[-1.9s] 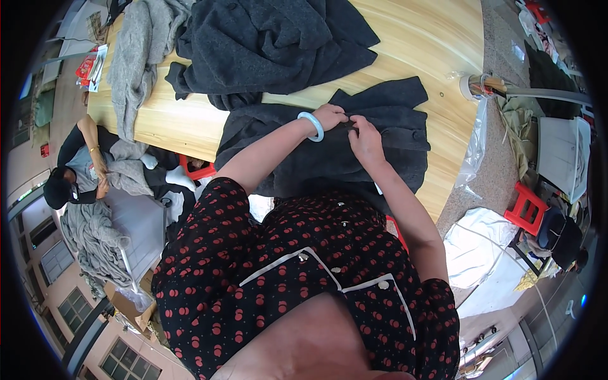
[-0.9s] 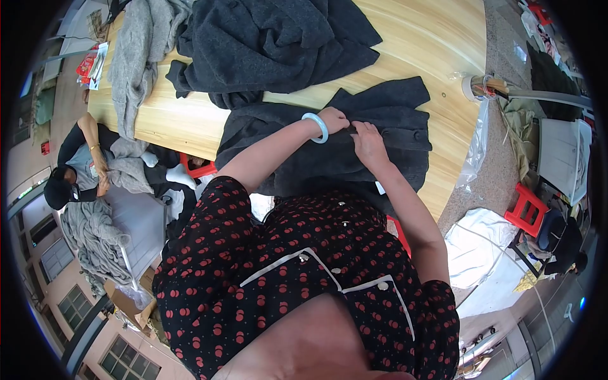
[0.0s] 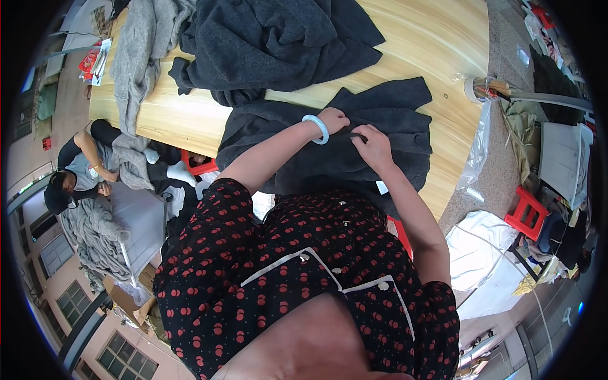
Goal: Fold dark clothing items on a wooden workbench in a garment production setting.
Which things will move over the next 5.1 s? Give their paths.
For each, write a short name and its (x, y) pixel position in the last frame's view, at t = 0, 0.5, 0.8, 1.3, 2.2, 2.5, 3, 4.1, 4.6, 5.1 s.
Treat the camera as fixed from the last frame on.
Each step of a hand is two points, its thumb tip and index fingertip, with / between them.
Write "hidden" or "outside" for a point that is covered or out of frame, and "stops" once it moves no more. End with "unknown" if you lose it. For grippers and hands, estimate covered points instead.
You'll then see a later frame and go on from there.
dark gray buttoned cardigan: (330, 155) (331, 156) (334, 160) (331, 160) (310, 155) (309, 153) (308, 151) (314, 144) (318, 150) (320, 151)
left hand: (349, 122)/(345, 124) (349, 126)/(344, 126) (348, 132)/(344, 126) (349, 135)/(347, 131) (290, 119)/(291, 107) (304, 127)/(306, 121) (311, 122)/(309, 117) (310, 113)/(308, 114) (314, 127)/(308, 117) (311, 126)/(311, 118)
right hand: (357, 138)/(356, 133) (359, 134)/(359, 123) (358, 133)/(358, 126) (364, 136)/(363, 132) (318, 145)/(317, 137) (319, 138)/(319, 132) (314, 135)/(315, 128) (320, 122)/(321, 114) (324, 121)/(325, 120) (324, 125)/(322, 119)

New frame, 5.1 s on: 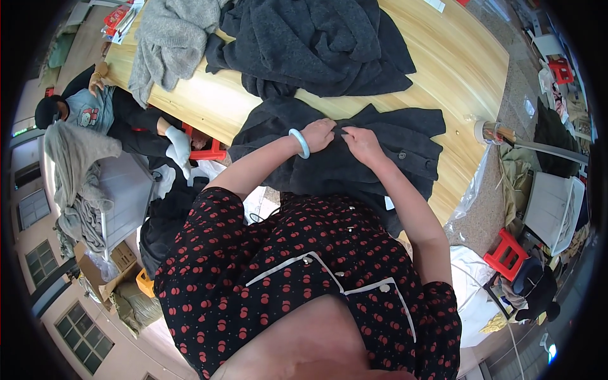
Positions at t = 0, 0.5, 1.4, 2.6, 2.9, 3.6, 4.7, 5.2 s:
dark gray buttoned cardigan: (333, 160) (331, 159) (331, 156) (116, 288) (158, 261) hidden hidden hidden
dark gray buttoned cardigan: (312, 46) (312, 46) (312, 46) (312, 46) (312, 46) (303, 34) (303, 52) (286, 42)
left hand: (332, 134)/(333, 126) (334, 137)/(337, 134) (338, 160)/(335, 160) (130, 304)/(133, 297) (222, 230)/(227, 227) (266, 174)/(270, 175) (295, 120)/(303, 133) (283, 68)/(260, 82)
right hand: (346, 135)/(345, 129) (346, 141)/(345, 137) (344, 171)/(336, 158) (248, 224)/(246, 219) (269, 205)/(269, 198) (298, 58)/(317, 48) (271, 76)/(258, 71) (240, 56)/(239, 51)

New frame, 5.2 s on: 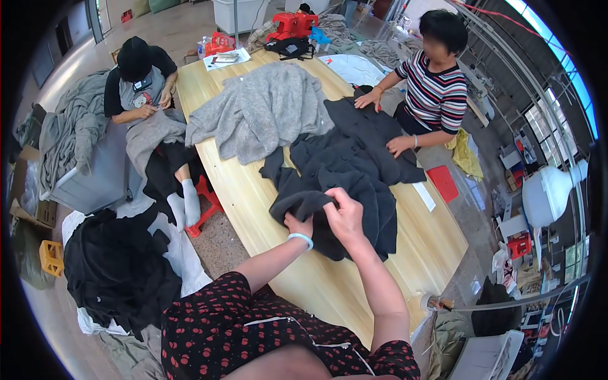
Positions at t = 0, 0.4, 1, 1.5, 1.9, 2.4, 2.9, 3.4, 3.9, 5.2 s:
dark gray buttoned cardigan: (337, 199) (371, 221) (420, 284) (428, 312) (370, 260) (331, 260) (341, 259) (345, 268) (347, 265) (348, 269)
left hand: (313, 211)/(289, 209) (336, 201)/(326, 188) (479, 106)/(472, 96) (522, 200)/(523, 178) (293, 152)/(302, 148) (313, 275)/(325, 255) (306, 267)/(321, 266) (296, 261)/(306, 258) (373, 294)/(375, 283) (367, 308)/(363, 306)
right hand: (328, 200)/(328, 196) (456, 273)/(457, 269) (432, 331)/(432, 331) (425, 337)/(434, 327) (362, 290)/(365, 282) (324, 285)/(326, 270) (373, 279)/(389, 267) (416, 278)/(416, 279) (361, 325)/(365, 316) (373, 317)/(374, 312)

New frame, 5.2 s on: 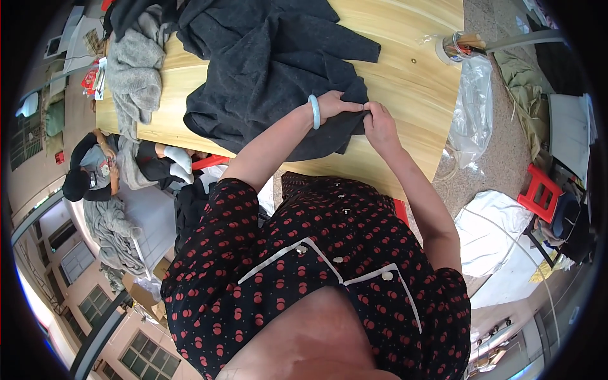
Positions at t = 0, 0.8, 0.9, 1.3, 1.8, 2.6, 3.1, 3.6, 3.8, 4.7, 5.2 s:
dark gray buttoned cardigan: (275, 90) (274, 89) (275, 88) (276, 90) (275, 94) (268, 101) (268, 119) (273, 113) (279, 110) (270, 125) (280, 129)
left hand: (356, 107)/(357, 105) (357, 105)/(352, 105) (359, 105)/(352, 104) (357, 123)/(349, 113) (354, 121)/(349, 113) (343, 103)/(340, 97) (310, 146)/(289, 137) (277, 153)/(280, 145) (278, 146)/(273, 126) (205, 113)/(201, 109) (303, 94)/(305, 87)
right hand: (370, 114)/(367, 108) (366, 114)/(365, 106) (367, 114)/(366, 105) (366, 118)/(367, 114) (367, 118)/(369, 118) (358, 117)/(353, 112) (381, 118)/(362, 96) (438, 85)/(420, 56) (439, 88)/(425, 58) (383, 88)/(385, 87) (333, 103)/(334, 92)

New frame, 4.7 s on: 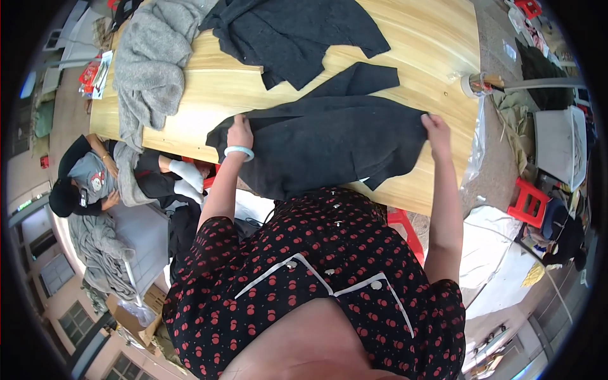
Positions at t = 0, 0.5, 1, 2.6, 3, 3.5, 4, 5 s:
dark gray buttoned cardigan: (323, 142) (326, 148) (337, 149) (333, 148) (328, 144) stops
left hand: (244, 123)/(238, 118) (353, 115)/(353, 109) (362, 104)/(360, 112) (365, 110)/(363, 107) (362, 115)/(353, 113) (371, 113)/(359, 112) (364, 123)/(359, 118) (363, 125)/(372, 126)
right hand: (427, 117)/(427, 116) (378, 127)/(378, 116) (372, 104)/(376, 104) (378, 130)/(376, 126) (376, 123)/(375, 118) (374, 122)/(377, 114) (374, 126)/(376, 122) (410, 132)/(402, 120)

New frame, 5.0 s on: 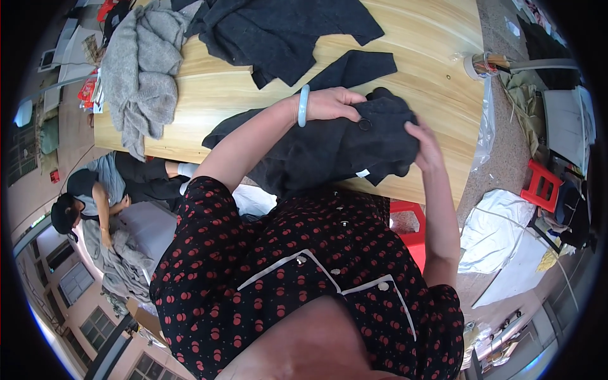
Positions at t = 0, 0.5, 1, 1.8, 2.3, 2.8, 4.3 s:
left hand: (359, 120)/(370, 119) (326, 119)/(322, 114) (361, 130)/(356, 117) (360, 134)/(352, 125) (356, 131)/(354, 126) (330, 118)/(321, 119) (316, 138)/(314, 132)
right hand: (412, 123)/(404, 109) (387, 130)/(387, 118) (368, 140)/(368, 134) (366, 132)/(369, 127) (371, 132)/(370, 128) (349, 131)/(353, 126) (329, 135)/(327, 132)

